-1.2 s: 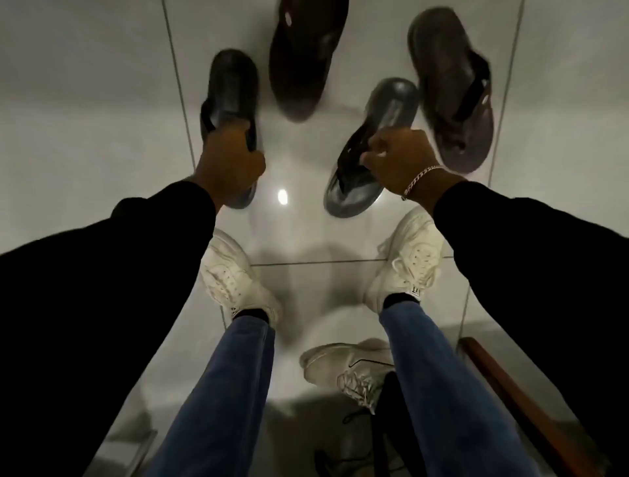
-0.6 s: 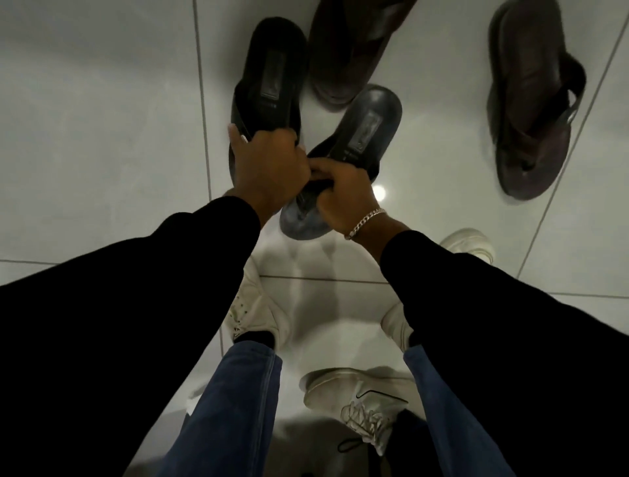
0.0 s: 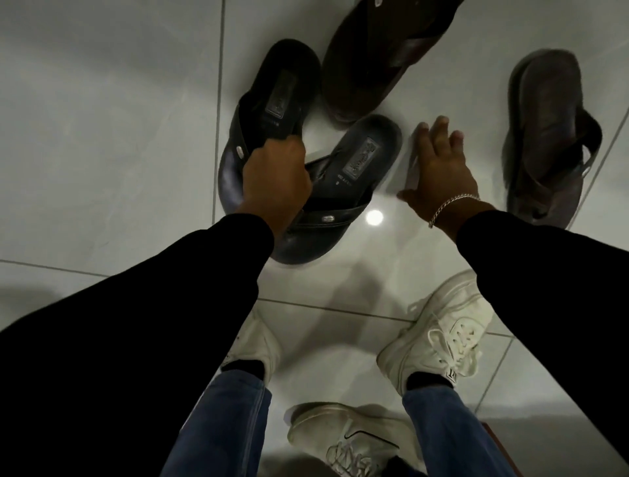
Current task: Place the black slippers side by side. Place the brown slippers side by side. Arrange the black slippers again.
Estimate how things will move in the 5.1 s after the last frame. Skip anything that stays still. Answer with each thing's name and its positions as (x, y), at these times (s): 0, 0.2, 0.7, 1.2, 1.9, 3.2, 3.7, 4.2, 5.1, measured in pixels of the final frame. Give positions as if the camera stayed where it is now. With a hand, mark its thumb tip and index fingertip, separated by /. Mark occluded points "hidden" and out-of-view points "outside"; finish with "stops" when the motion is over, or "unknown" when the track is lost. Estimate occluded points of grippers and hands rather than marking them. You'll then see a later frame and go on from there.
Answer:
black slipper: (269, 126) (242, 116) (190, 89) (90, 18) outside hidden hidden hidden (83, 25)
black slipper: (336, 191) (311, 182) (279, 150) (210, 77) (185, 47) (175, 55) stops
brown slipper: (385, 44) (385, 44) (385, 44) (385, 44) (385, 44) (486, 111) (539, 115) (538, 124) (519, 130)
brown slipper: (550, 141) (550, 141) (550, 141) (550, 141) (550, 141) (553, 116) (614, 126) (619, 128) (519, 190)
left hand: (300, 160)/(296, 158) (269, 148)/(264, 154) (229, 117)/(221, 133) (135, 56)/(139, 59) (151, 4)/outside (430, 117)/(426, 88) (447, 133)/(460, 79) (498, 167)/(496, 103) (313, 112)/(300, 44)
right hand: (402, 197)/(425, 127) (403, 194)/(426, 124) (406, 194)/(427, 125) (403, 196)/(431, 127) (407, 196)/(431, 127) (514, 122)/(518, 125) (579, 121)/(579, 130) (590, 125)/(578, 128) (405, 128)/(404, 104)

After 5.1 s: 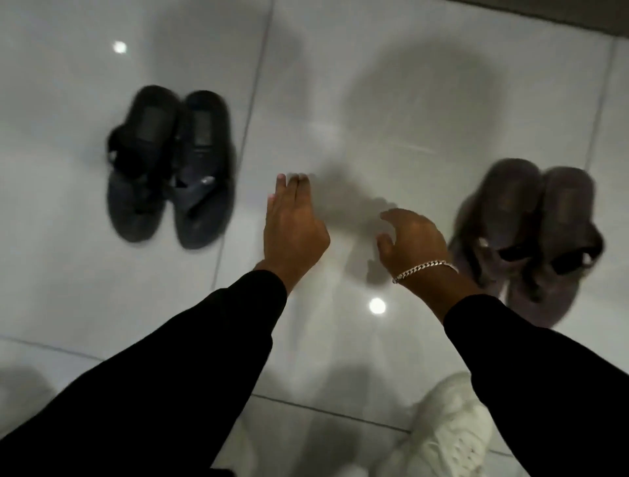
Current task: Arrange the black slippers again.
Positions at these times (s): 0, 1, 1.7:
black slipper: (143, 163) (141, 139) (138, 152)
black slipper: (202, 169) (231, 182) (221, 176)
left hand: (306, 222)/(299, 175) (173, 162)/(177, 166) (169, 166)/(167, 156)
right hand: (384, 237)/(382, 218) (286, 237)/(287, 194) (270, 246)/(283, 192)

